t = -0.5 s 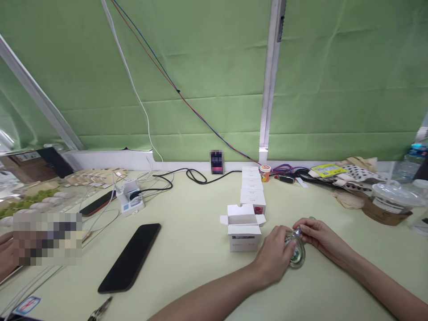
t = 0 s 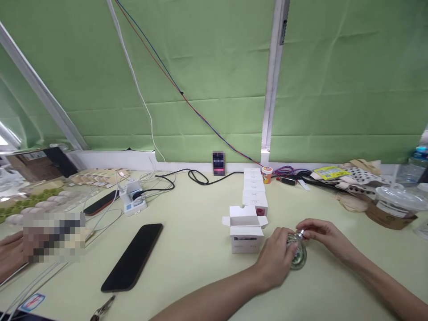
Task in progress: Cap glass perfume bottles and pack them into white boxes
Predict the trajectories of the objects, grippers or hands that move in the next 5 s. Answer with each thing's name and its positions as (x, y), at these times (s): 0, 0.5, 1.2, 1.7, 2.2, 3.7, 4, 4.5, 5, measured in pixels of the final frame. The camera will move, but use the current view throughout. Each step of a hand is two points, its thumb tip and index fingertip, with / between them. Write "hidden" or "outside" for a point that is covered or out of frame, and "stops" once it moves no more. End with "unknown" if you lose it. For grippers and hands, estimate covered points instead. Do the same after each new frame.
left hand: (296, 244)/(298, 237) (298, 250)/(302, 241) (295, 248)/(306, 233) (295, 247)/(298, 234) (299, 256)/(304, 242) (293, 249)/(294, 233) (292, 246)/(291, 229) (292, 248)/(293, 232) (290, 244)/(288, 228)
right hand: (302, 232)/(297, 231) (301, 235)/(305, 243) (308, 231)/(303, 243) (303, 236)/(303, 242) (303, 237)/(320, 255) (303, 233)/(301, 241) (306, 228)/(293, 223) (303, 233)/(300, 243) (305, 230)/(293, 225)

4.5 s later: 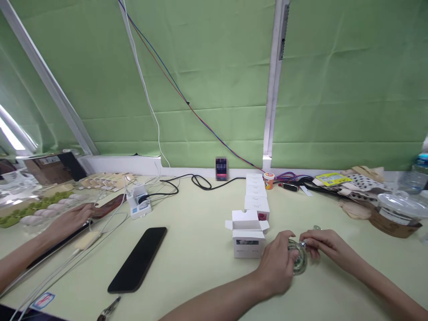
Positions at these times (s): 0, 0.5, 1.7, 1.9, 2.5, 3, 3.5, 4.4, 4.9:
silver bottle cap: (317, 228) (317, 228) (317, 228) (317, 228) (316, 230) (311, 232) (308, 238) (305, 239) (311, 243)
right hand: (305, 238)/(302, 248) (307, 234)/(295, 230) (305, 240)/(301, 243) (304, 239)/(299, 244) (314, 233)/(310, 229) (312, 232)/(306, 229) (310, 238)/(304, 237) (309, 236)/(301, 236) (316, 243)/(304, 241)

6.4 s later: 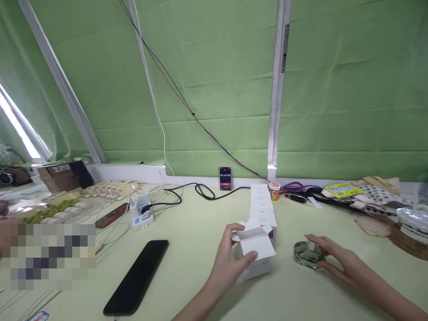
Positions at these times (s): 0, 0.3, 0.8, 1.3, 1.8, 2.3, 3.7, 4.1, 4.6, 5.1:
round glass perfume bottle: (308, 255) (307, 255) (306, 254) (310, 237) (275, 247) (267, 265) (263, 258) (260, 250) stops
silver bottle cap: (312, 244) (313, 245) (311, 243) (325, 223) (279, 236) (266, 259) (263, 254) (260, 247) stops
white perfume box with green flower picture: (256, 254) (265, 261) (270, 272) (275, 276) (274, 278) (273, 287) (266, 276) (260, 263) stops
left hand: (255, 251)/(244, 232) (261, 270)/(257, 245) (263, 274)/(259, 248) (267, 278)/(260, 247) (268, 280)/(260, 244) (282, 316)/(267, 249) (263, 278)/(261, 260) (255, 267)/(256, 256) (257, 261)/(246, 249) (255, 261)/(247, 252)
right hand: (320, 260)/(306, 237) (320, 259)/(305, 237) (318, 256)/(306, 234) (323, 236)/(327, 214) (287, 253)/(275, 226) (278, 273)/(262, 248) (274, 278)/(260, 261) (275, 275)/(266, 252) (297, 254)/(289, 256) (291, 266)/(283, 247)

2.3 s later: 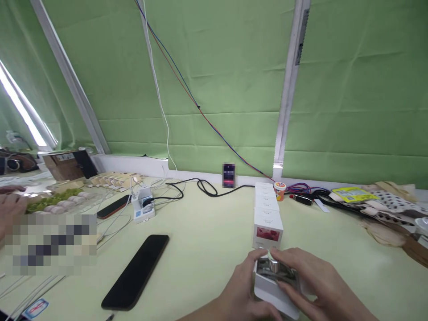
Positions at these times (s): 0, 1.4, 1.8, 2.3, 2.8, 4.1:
round glass perfume bottle: (274, 271) (268, 262) (264, 253) (266, 257) (266, 257) (269, 268)
silver bottle cap: (274, 265) (268, 258) (264, 249) (266, 254) (266, 253) (269, 266)
white perfume box with green flower picture: (276, 291) (268, 279) (262, 264) (264, 264) (265, 265) (269, 274)
left hand: outside/(272, 252) (266, 282)/(266, 263) (258, 269)/(259, 259) (261, 265)/(250, 250) (259, 265)/(251, 254) (266, 273)/(256, 259)
right hand: (285, 280)/(269, 253) (280, 284)/(265, 265) (280, 280)/(272, 255) (306, 260)/(296, 262) (299, 273)/(290, 251) (297, 282)/(282, 261)

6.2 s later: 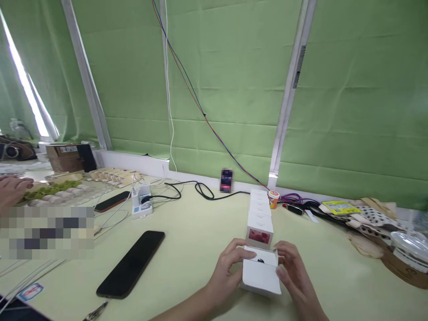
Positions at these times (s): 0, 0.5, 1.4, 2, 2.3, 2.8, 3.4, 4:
white perfume box with green flower picture: (260, 272) (267, 277) (276, 288) (276, 288) (280, 290) (280, 295) (275, 297) (272, 298)
left hand: (252, 267)/(257, 261) (257, 288)/(265, 271) outside/(279, 298) outside/(286, 298) outside/(288, 283) outside/(270, 278) outside/(266, 280) outside/(264, 280)
right hand: (282, 265)/(274, 249) (293, 285)/(269, 258) (289, 266)/(274, 250) (283, 262)/(272, 261) (281, 262)/(274, 264) (283, 266)/(279, 270) (283, 267)/(278, 270) (279, 268)/(279, 273)

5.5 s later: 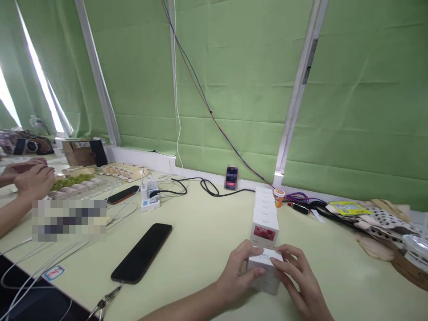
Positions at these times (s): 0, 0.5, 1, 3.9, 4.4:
white perfume box with green flower picture: (265, 269) (274, 281) (267, 270) (261, 250) (262, 246)
left hand: (265, 271)/(265, 257) outside/(276, 281) (263, 270)/(263, 247) (248, 193)/(259, 192) (251, 206)/(267, 208)
right hand: (282, 272)/(269, 263) (288, 298)/(270, 249) (275, 271)/(274, 246) (284, 201)/(272, 194) (281, 216)/(263, 208)

